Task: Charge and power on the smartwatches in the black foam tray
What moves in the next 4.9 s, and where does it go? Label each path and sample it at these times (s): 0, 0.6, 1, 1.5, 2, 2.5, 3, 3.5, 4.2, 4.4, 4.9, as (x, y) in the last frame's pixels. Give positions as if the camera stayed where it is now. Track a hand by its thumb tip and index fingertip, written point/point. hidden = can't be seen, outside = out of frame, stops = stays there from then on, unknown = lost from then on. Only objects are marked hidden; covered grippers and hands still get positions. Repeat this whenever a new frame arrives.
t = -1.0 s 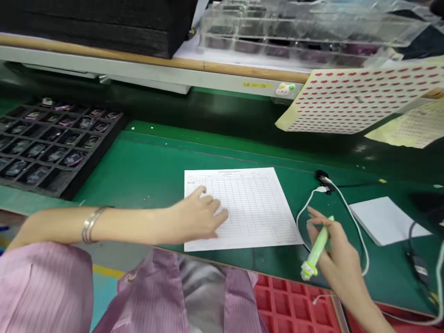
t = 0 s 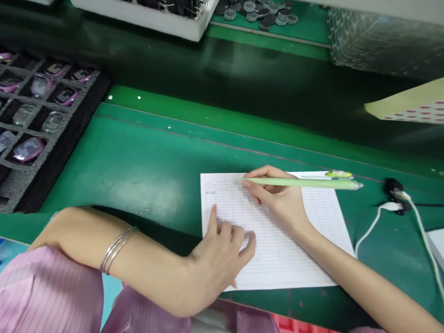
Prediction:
white printed paper form: (271, 236) (287, 227) (286, 227) (286, 227) (286, 227) (286, 227) (286, 227) (286, 227) (286, 227) (286, 227) (265, 233)
light green pen: (302, 183) (274, 186) (273, 189) (273, 190) (270, 190) (272, 190) (274, 188) (275, 188) (274, 188) (274, 189) (334, 185)
left hand: (238, 278)/(253, 231) (237, 281)/(230, 245) (237, 284)/(230, 245) (239, 283)/(230, 245) (238, 283)/(228, 245) (239, 283)/(228, 245) (239, 283)/(228, 246) (238, 282)/(228, 245) (238, 282)/(229, 245) (238, 281)/(228, 246) (216, 274)/(210, 259)
right hand: (240, 181)/(245, 181) (224, 191)/(230, 200) (223, 191)/(229, 201) (223, 191)/(230, 201) (223, 192)/(230, 203) (225, 191)/(231, 202) (227, 189)/(232, 200) (227, 189)/(232, 201) (228, 190)/(233, 201) (228, 190)/(233, 203) (271, 182)/(273, 182)

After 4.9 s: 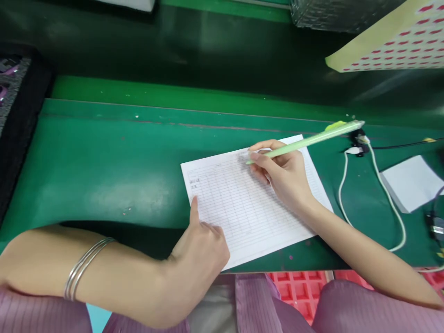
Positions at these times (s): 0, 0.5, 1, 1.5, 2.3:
white printed paper form: (251, 203) (254, 209) (253, 210) (253, 210) (262, 220)
light green pen: (305, 142) (292, 165) (268, 161) (266, 163) (267, 165)
left hand: (213, 252)/(205, 240) (239, 253)/(224, 220) stops
right hand: (249, 153)/(251, 153) (242, 171)/(243, 170) (223, 173)/(229, 181) (222, 173)/(229, 182) (262, 148)/(259, 152)

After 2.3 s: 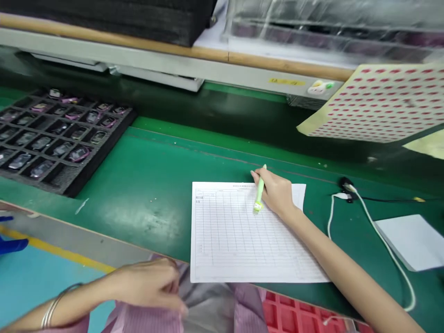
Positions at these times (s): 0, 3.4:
light green pen: (260, 191) (339, 231)

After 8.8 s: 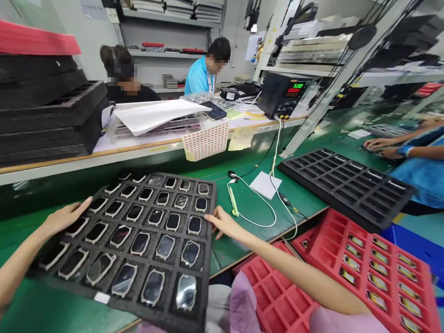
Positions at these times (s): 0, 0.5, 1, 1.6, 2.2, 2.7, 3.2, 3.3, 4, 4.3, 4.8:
light green pen: (233, 200) (234, 201) (247, 200) (247, 200) (247, 200) hidden hidden hidden hidden hidden hidden
black foam tray of smartwatches: (135, 239) (156, 241) (177, 244) (191, 253) (201, 235) stops
white charging cable with black puck: (257, 223) (257, 223) (257, 223) (275, 229) hidden (158, 249) (142, 251) (146, 249) (165, 243) stops
silver smartwatch: (125, 176) (125, 176) (125, 176) (125, 176) (125, 176) (125, 176) (134, 202) (137, 193) (149, 216) (148, 217) (145, 219)
right hand: (204, 215)/(211, 216) (235, 202)/(233, 201) (253, 192)/(253, 187) (249, 190)/(252, 186) (221, 196)/(214, 194) (139, 206)/(146, 210) (128, 204)/(126, 198) (129, 199)/(129, 193) (152, 219)/(139, 211) (151, 221)/(139, 211) (150, 222)/(137, 213)

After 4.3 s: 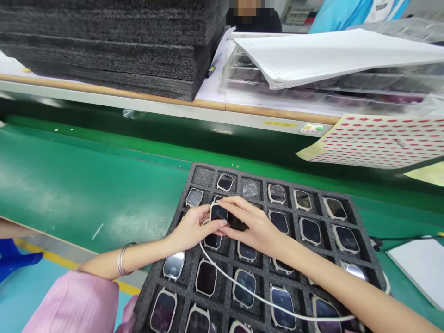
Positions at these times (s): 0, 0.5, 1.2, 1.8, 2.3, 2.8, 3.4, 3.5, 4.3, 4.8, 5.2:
white charging cable with black puck: (243, 287) (239, 282) (241, 287) (239, 290) (238, 295) (238, 292) (238, 289) (238, 290) (236, 294) (237, 286) (240, 294)
silver smartwatch: (219, 214) (216, 217) (217, 218) (204, 175) stops
silver smartwatch: (225, 182) (225, 182) (225, 182) (226, 182) (228, 181) (217, 214) (217, 218) (217, 218) (212, 228) (216, 218) (216, 222)
left hand: (228, 221)/(226, 217) (226, 220)/(223, 217) (223, 221)/(225, 216) (228, 232)/(224, 218) (229, 229)/(226, 215) (227, 222)/(226, 216) (224, 225)/(225, 220) (225, 225)/(224, 219) (216, 235)/(221, 233) (222, 223)/(225, 218) (221, 226)/(223, 221)
right hand: (222, 225)/(214, 205) (221, 226)/(212, 207) (217, 229)/(211, 207) (204, 183)/(205, 169) (221, 192)/(223, 179) (219, 225)/(212, 205) (217, 230)/(211, 208) (217, 230)/(211, 209) (223, 231)/(211, 219) (220, 231)/(212, 207) (218, 231)/(210, 209)

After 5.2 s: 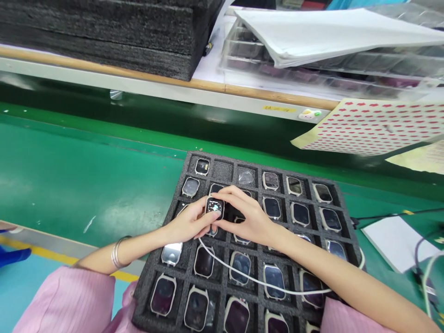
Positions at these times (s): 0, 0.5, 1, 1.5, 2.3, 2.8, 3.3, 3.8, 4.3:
white charging cable with black puck: (241, 274) (241, 272) (240, 270) (240, 268) (241, 267) (240, 264) (240, 266) (242, 271) (249, 275)
silver smartwatch: (215, 208) (215, 209) (213, 213) (216, 209) (222, 199) (217, 204) (213, 207) (215, 214) (217, 209)
left hand: (220, 212)/(221, 207) (223, 213)/(222, 205) (217, 218)/(223, 212) (220, 215)/(225, 201) (222, 215)/(222, 217) (221, 218)/(222, 215) (218, 213)/(208, 208) (218, 222)/(208, 216) (223, 218)/(213, 215)
right hand: (217, 218)/(209, 196) (216, 219)/(210, 197) (222, 216)/(212, 202) (224, 217)/(213, 198) (219, 209)/(217, 191) (216, 212)/(214, 193) (217, 218)/(209, 196) (223, 218)/(211, 204) (224, 221)/(213, 199)

